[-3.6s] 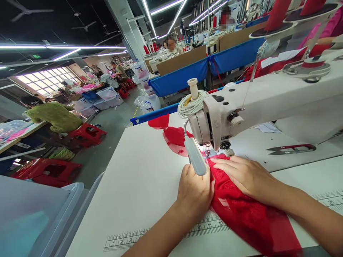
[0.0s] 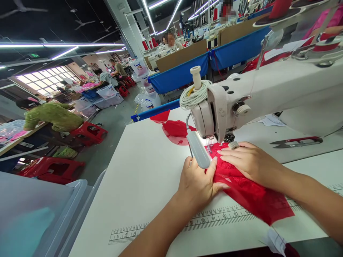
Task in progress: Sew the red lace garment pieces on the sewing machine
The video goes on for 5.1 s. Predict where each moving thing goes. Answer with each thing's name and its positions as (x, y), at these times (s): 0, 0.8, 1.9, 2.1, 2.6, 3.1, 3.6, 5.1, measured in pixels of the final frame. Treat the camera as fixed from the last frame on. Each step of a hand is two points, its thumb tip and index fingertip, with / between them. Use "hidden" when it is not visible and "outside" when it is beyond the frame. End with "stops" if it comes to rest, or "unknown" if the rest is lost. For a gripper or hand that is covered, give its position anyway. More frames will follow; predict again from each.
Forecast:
red lace garment piece: (245, 188) (245, 186) (239, 181) (238, 179) (237, 178) (236, 177) (234, 179) (217, 168)
red lace garment piece: (176, 132) (176, 132) (176, 132) (176, 132) (174, 123) stops
left hand: (229, 185)/(215, 159) (239, 196)/(219, 171) (230, 187)/(214, 160) (228, 185)/(214, 159) (187, 135)/(184, 128) (225, 198)/(231, 188) (224, 194)/(224, 205) (219, 188)/(210, 198)
right hand: (231, 161)/(220, 162) (234, 164)/(223, 167) (230, 156)/(220, 161) (228, 156)/(219, 160) (235, 152)/(219, 155) (232, 148)/(227, 146) (232, 154)/(223, 156) unknown

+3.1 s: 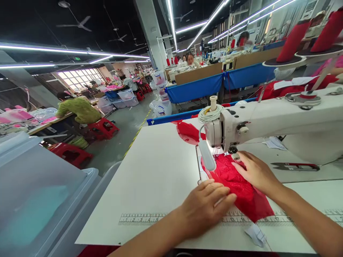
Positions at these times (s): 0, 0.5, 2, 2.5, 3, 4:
red lace garment piece: (236, 186) (234, 186) (220, 173) (223, 177) stops
left hand: (224, 199)/(230, 193) (223, 196)/(222, 207) (220, 190)/(211, 198) (232, 205)/(221, 203) (226, 201)/(219, 202) (214, 187)/(220, 179)
right hand: (235, 160)/(231, 158) (235, 165)/(226, 165) unknown

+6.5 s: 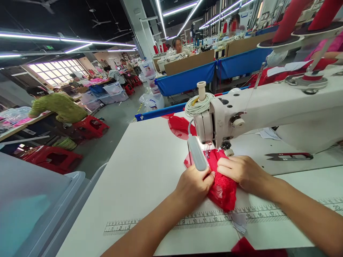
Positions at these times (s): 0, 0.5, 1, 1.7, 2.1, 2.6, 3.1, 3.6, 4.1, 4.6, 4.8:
left hand: (207, 173)/(211, 177) (203, 174)/(208, 175) (207, 175)/(211, 173) (203, 175)/(212, 169) (223, 198)/(213, 168) (226, 198)/(212, 165) (224, 194)/(212, 163) (225, 192)/(210, 172) (223, 196)/(213, 170) (218, 192)/(213, 173) (217, 193)/(213, 173)
right hand: (223, 167)/(227, 178) (223, 169)/(224, 179) (227, 167)/(228, 178) (228, 163)/(225, 173) (225, 164)/(226, 173) (224, 162)/(226, 170) (223, 162)/(224, 169) (226, 161)/(226, 171) stops

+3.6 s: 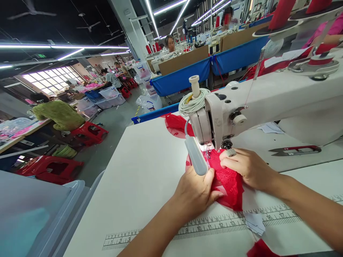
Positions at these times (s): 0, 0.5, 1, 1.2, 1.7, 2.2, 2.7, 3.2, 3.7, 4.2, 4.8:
red lace garment piece: (224, 179) (224, 179) (223, 178) (223, 178) (221, 175) (220, 172) (222, 171) (215, 163) (214, 162) stops
small white label: (255, 223) (255, 223) (255, 223) (255, 223) (255, 223) (255, 223) (255, 223) (255, 223) (255, 223) (222, 183) (220, 173)
left hand: (230, 195)/(212, 173) (228, 200)/(215, 171) (222, 196)/(215, 175) (221, 196)/(215, 175) (217, 187)/(213, 171) (216, 185)/(209, 166) (210, 183)/(216, 190) (204, 169)/(203, 182) (199, 177)/(204, 181) (209, 180)/(205, 186) (211, 175)/(203, 189)
right hand: (228, 161)/(229, 172) (229, 158)/(232, 170) (229, 159)/(233, 172) (229, 159)/(232, 171) (228, 159)/(230, 169) (237, 161)/(226, 167) (243, 171)/(219, 172) (219, 172)/(217, 170) (219, 177)/(216, 176) (229, 172)/(226, 179) (226, 167)/(236, 180)

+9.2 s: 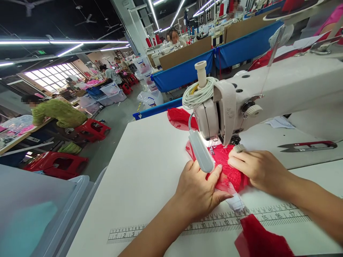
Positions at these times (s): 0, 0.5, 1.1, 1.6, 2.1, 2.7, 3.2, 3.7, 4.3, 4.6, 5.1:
red lace garment piece: (224, 164) (224, 163) (222, 162) (220, 161) (218, 158) (217, 154) (217, 155) (197, 147) (218, 155) stops
small white label: (235, 202) (235, 202) (235, 202) (235, 202) (235, 202) (235, 202) (235, 202) (219, 167) (225, 186) stops
left hand: (234, 198)/(220, 166) (241, 203)/(218, 163) (235, 198)/(218, 164) (229, 189)/(214, 160) (209, 172)/(212, 182) (214, 167)/(215, 172) (215, 167)/(216, 172) (215, 167)/(217, 168) (213, 175)/(218, 178) (243, 209)/(224, 177) (246, 211)/(223, 175)
right hand: (247, 164)/(237, 171) (243, 159)/(238, 168) (246, 160)/(237, 166) (243, 161)/(232, 164) (232, 168)/(222, 164) (222, 170)/(220, 170) (229, 169)/(221, 167) (226, 163)/(233, 173) (237, 166)/(230, 170) (241, 167)/(235, 174) (237, 166)/(234, 173)

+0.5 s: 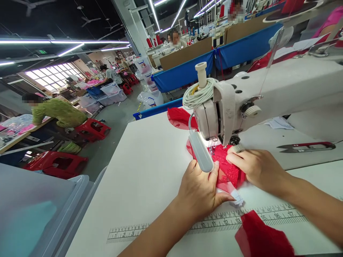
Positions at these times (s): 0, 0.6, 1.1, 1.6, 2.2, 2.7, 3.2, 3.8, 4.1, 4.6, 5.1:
red lace garment piece: (223, 163) (222, 162) (220, 161) (218, 158) (216, 154) (217, 156) (197, 147) (218, 156) (218, 157) (218, 157) (216, 155)
small white label: (236, 198) (236, 198) (236, 198) (236, 198) (236, 198) (236, 198) (219, 166) (224, 186) stops
left hand: (240, 203)/(218, 163) (234, 198)/(218, 164) (228, 189)/(213, 160) (209, 172)/(212, 182) (213, 167)/(214, 172) (215, 167)/(216, 172) (215, 167)/(217, 168) (213, 175)/(218, 178) (242, 209)/(224, 177) (245, 211)/(223, 175) (237, 198)/(220, 165)
right hand: (242, 159)/(237, 168) (246, 161)/(236, 166) (242, 162)/(232, 164) (232, 168)/(222, 164) (222, 170)/(220, 170) (229, 169)/(221, 167) (225, 163)/(232, 173) (236, 166)/(230, 170) (241, 168)/(235, 175) (237, 166)/(233, 173) (241, 162)/(236, 170)

